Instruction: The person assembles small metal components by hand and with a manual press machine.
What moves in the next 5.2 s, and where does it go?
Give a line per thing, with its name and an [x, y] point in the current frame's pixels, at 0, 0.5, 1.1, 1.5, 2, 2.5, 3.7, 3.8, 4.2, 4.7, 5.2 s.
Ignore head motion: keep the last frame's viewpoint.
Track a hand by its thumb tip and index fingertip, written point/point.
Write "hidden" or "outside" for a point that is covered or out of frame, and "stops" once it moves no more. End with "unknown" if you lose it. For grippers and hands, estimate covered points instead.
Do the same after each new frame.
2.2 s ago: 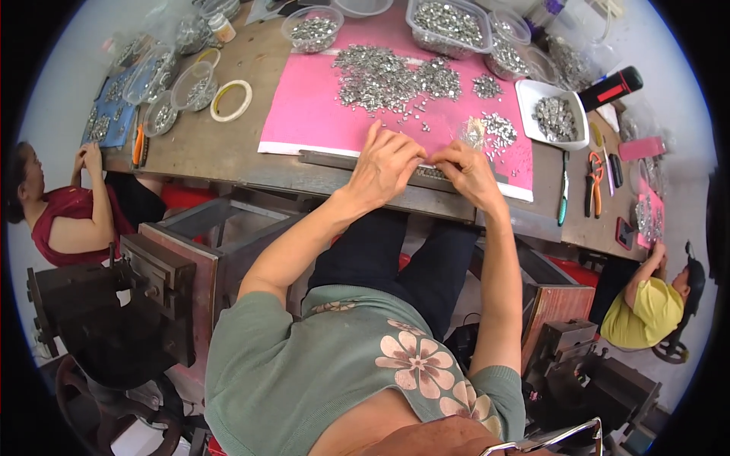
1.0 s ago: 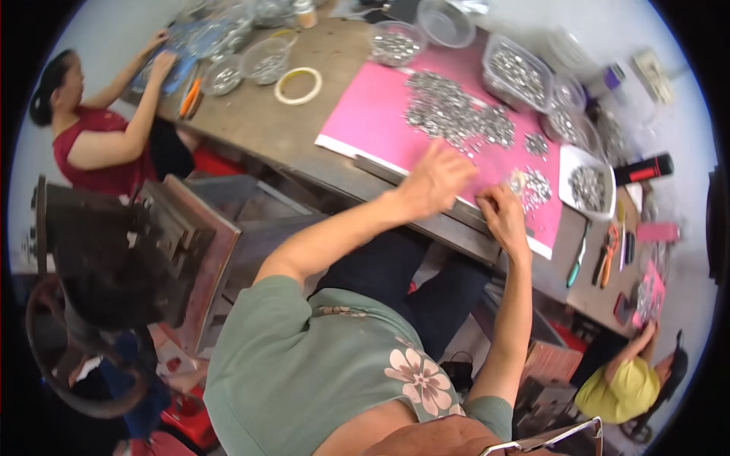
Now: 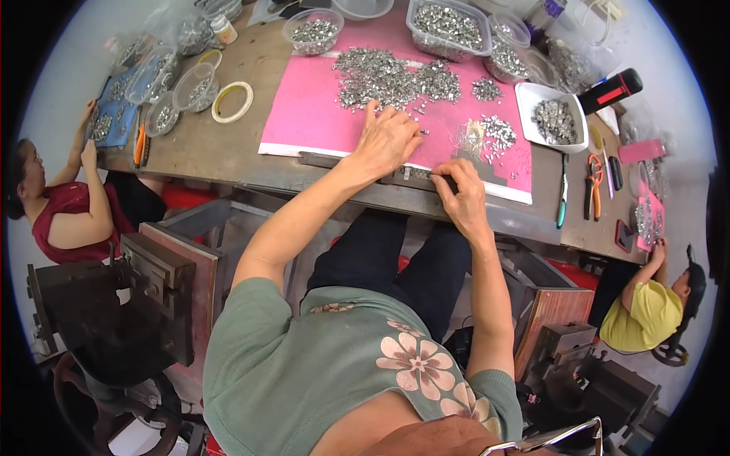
dark slotted metal jig: [417, 179] [425, 180] [425, 180] [425, 180] [425, 180] [421, 178] [434, 181] stops
left hand: [418, 142]/[413, 135] [416, 138]/[414, 133] [428, 170]/[428, 163] [420, 132]/[418, 126] [423, 129]/[420, 125] [421, 127]/[419, 123] [427, 176]/[426, 170] [429, 177]/[429, 171] [433, 181]/[434, 173] stops
right hand: [436, 177]/[439, 171] [429, 136]/[430, 131] [439, 149]/[443, 146] [447, 168]/[446, 164] [442, 153]/[441, 145] [446, 181]/[451, 176] [430, 109]/[433, 105] [438, 117]/[441, 114] [454, 182]/[458, 176] [452, 165]/[452, 158] [425, 122]/[428, 120]

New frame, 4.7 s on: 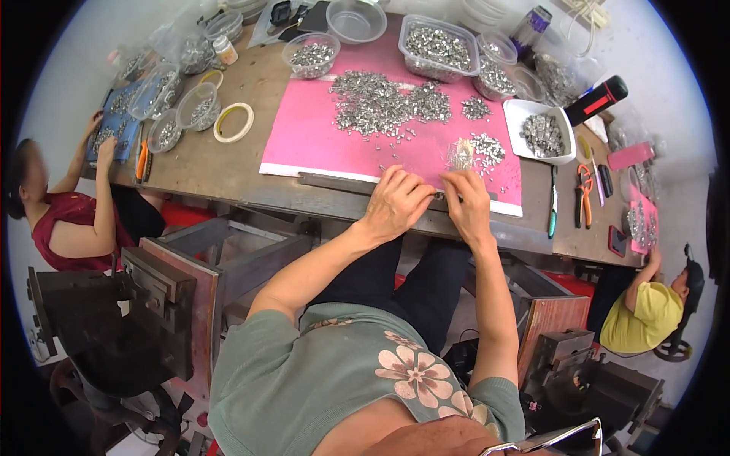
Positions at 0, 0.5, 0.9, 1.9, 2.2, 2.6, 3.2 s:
left hand: [427, 198]/[430, 190] [427, 197]/[428, 188] [432, 196]/[430, 188] [323, 189]/[317, 167] [411, 221]/[418, 199] [429, 209]/[435, 190] [427, 212]/[434, 200]
right hand: [445, 181]/[444, 175] [418, 141]/[421, 139] [452, 199]/[455, 194] [455, 197]/[460, 191] [464, 193]/[467, 185] [467, 210]/[466, 208] [461, 168]/[463, 166]

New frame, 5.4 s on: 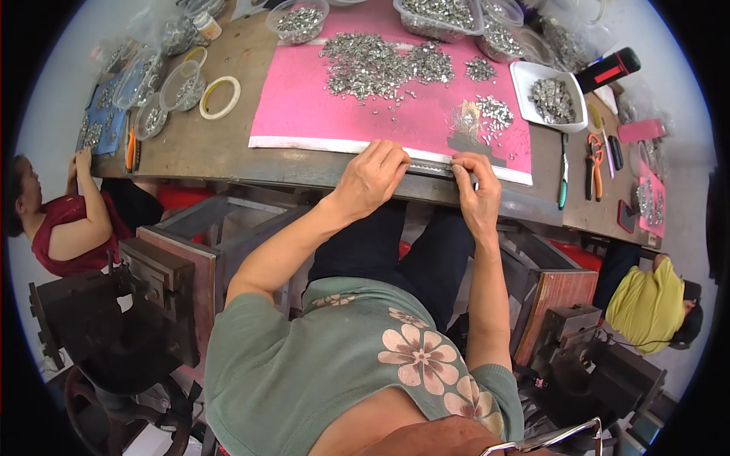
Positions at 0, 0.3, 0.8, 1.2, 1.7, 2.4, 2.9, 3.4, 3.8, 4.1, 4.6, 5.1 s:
left hand: [403, 165]/[403, 161] [403, 173]/[405, 159] [404, 170]/[403, 157] [374, 112]/[377, 106] [389, 126]/[388, 122] [408, 167]/[406, 162] [374, 122]/[368, 115] [372, 105]/[364, 99] [385, 118]/[382, 113] [418, 160]/[416, 158] [420, 166]/[416, 160] [420, 170]/[419, 165]
right hand: [457, 165]/[458, 162] [453, 169]/[454, 165] [449, 172]/[451, 167] [451, 135]/[448, 130] [407, 125]/[414, 122] [422, 165]/[425, 162] [422, 158]/[424, 155] [394, 109]/[403, 106] [432, 149]/[436, 149] [432, 167]/[436, 164] [431, 169]/[434, 164] [423, 105]/[422, 100]

